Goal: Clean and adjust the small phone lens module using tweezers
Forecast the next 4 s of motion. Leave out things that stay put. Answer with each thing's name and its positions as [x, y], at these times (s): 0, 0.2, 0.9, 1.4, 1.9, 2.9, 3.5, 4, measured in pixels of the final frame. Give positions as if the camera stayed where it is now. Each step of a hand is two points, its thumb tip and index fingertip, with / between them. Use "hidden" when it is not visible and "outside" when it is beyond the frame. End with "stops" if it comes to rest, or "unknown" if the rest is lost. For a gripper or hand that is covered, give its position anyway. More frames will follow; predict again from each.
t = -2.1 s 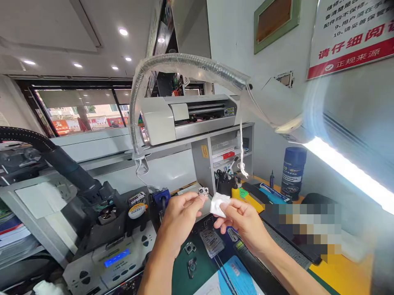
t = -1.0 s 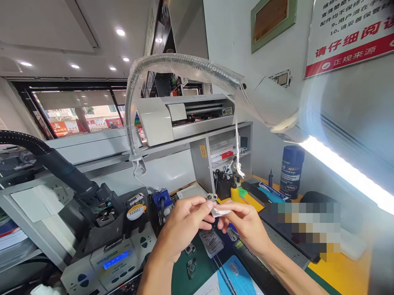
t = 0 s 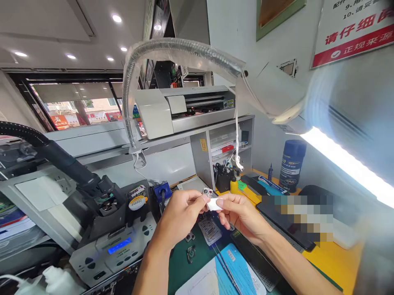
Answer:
small phone lens module: [207, 193] [196, 189] [173, 236] [177, 244] [182, 247] [175, 237] [178, 235] [180, 236]
small white cleaning wipe: [214, 205] [204, 200] [189, 238] [191, 255] [194, 259] [188, 236] [190, 232] [189, 231]
metal tweezers: [226, 270] [226, 270] [227, 267] [205, 253] [210, 256] [203, 244] [204, 242] [210, 242]
left hand: [209, 195]/[212, 209] [201, 193]/[204, 201] [177, 240]/[183, 247] [178, 248]/[178, 267] [181, 251]/[181, 271] [179, 240]/[187, 241] [182, 239]/[190, 235] [186, 241]/[188, 233]
right hand: [216, 201]/[215, 209] [215, 225]/[226, 231] [216, 250]/[218, 251] [203, 245]/[203, 250] [205, 253]/[207, 261] [199, 237]/[194, 242] stops

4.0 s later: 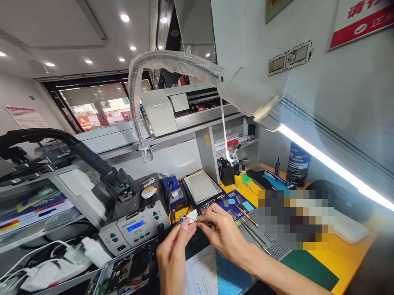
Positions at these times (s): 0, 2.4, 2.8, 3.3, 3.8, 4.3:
small white cleaning wipe: [191, 216] [195, 221] [194, 218] [191, 227] [193, 224] [194, 222]
right hand: [201, 223]/[196, 224] [195, 219]/[211, 236] [196, 218]/[189, 215] [193, 227]/[184, 224] [194, 223]/[189, 225] [197, 221]/[189, 220]

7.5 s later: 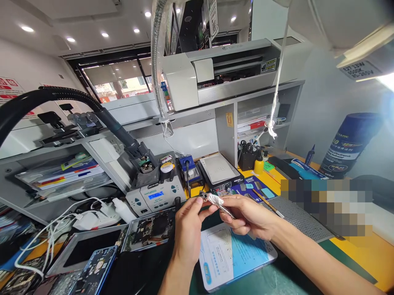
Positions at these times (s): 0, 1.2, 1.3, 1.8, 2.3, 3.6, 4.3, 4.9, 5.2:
metal tweezers: [227, 211] [230, 215] [231, 214] [226, 206] [223, 200] [226, 195] [232, 193] [232, 197] [231, 198]
right hand: [217, 201]/[217, 209] [216, 197]/[215, 204] [216, 197]/[211, 201] [213, 201]/[206, 198] [223, 205]/[210, 197] [212, 199]/[212, 197] [217, 196]/[218, 199] [215, 195]/[216, 199] [213, 198]/[216, 202]

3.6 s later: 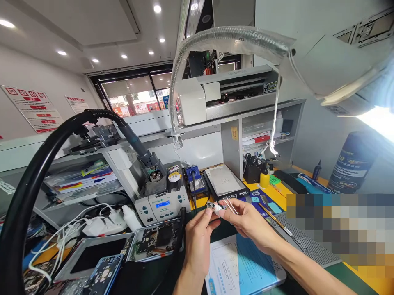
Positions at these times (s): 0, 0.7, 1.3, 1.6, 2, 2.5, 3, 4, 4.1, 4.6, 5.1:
small phone lens module: [211, 206] [212, 208] [214, 208] [214, 208] [215, 209] [216, 209] [214, 209] [218, 210] [218, 210] [218, 210] [218, 213]
metal tweezers: [231, 207] [237, 205] [237, 209] [237, 210] [236, 210] [234, 213] [237, 210] [235, 215] [235, 215] [235, 211] [233, 213]
left hand: [211, 208]/[218, 207] [211, 210]/[217, 210] [215, 211]/[218, 214] [216, 211]/[220, 214] [217, 212]/[221, 216] [216, 215]/[221, 217] [214, 213]/[218, 217] [217, 217]/[222, 215] stops
right hand: [218, 210]/[218, 209] [223, 208]/[224, 211] [222, 207]/[222, 211] [220, 210]/[221, 214] [220, 208]/[221, 213] [223, 212]/[222, 215] [221, 207]/[227, 214] [223, 212]/[223, 217] [224, 212]/[222, 217] stops

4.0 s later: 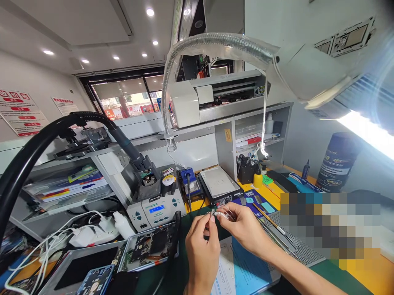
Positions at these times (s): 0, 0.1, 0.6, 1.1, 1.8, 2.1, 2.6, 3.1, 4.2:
small phone lens module: [213, 212] [213, 212] [213, 212] [213, 216] [209, 218] [200, 213] [206, 221] [207, 223] [210, 223]
small white cleaning wipe: [219, 214] [219, 214] [218, 212] [218, 213] [217, 216] [218, 214] [219, 216] [216, 221] [214, 222]
metal tweezers: [230, 216] [230, 216] [230, 212] [228, 215] [225, 213] [231, 210] [234, 220] [233, 229] [231, 226]
left hand: [212, 220]/[217, 218] [212, 219]/[217, 217] [212, 219]/[216, 217] [213, 219]/[217, 220] [208, 222]/[210, 218] [203, 217]/[203, 216] [209, 225]/[214, 230] [211, 227]/[215, 230] [212, 232]/[217, 229]
right hand: [218, 214]/[218, 219] [219, 214]/[217, 219] [214, 211]/[217, 218] [215, 213]/[215, 220] [214, 218]/[219, 227] [218, 215]/[220, 219] [218, 221]/[221, 224] [215, 225]/[215, 227] [213, 226]/[221, 231]

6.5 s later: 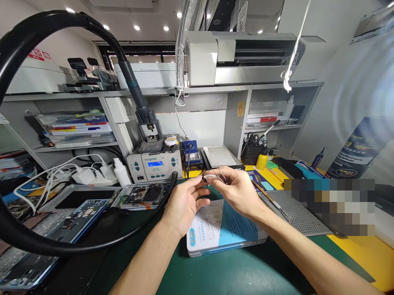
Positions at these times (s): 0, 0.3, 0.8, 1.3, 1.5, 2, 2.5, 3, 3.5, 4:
small phone lens module: [204, 177] [204, 176] [208, 175] [209, 175] [207, 174] [206, 176] [205, 179] [205, 181] [192, 178] [199, 183]
small white cleaning wipe: [209, 177] [210, 177] [214, 173] [215, 173] [214, 172] [216, 171] [213, 174] [213, 176] hidden hidden
metal tweezers: [222, 178] [221, 178] [230, 180] [231, 184] [230, 184] [232, 183] [230, 184] [229, 184] [226, 180] [224, 185]
left hand: [201, 178]/[205, 176] [203, 178]/[206, 175] [209, 176]/[206, 170] [209, 176]/[208, 172] [208, 176]/[208, 173] [203, 176]/[210, 176] [203, 177]/[208, 180] [203, 175]/[204, 183] [194, 173]/[194, 180] [198, 178]/[200, 184]
right hand: [209, 178]/[204, 177] [207, 179]/[204, 177] [211, 177]/[215, 179] [212, 178]/[215, 179] [212, 176]/[213, 178] [215, 175]/[217, 177] [213, 178]/[214, 179] [211, 179]/[214, 181] [218, 189]/[229, 196] [220, 192]/[231, 198]

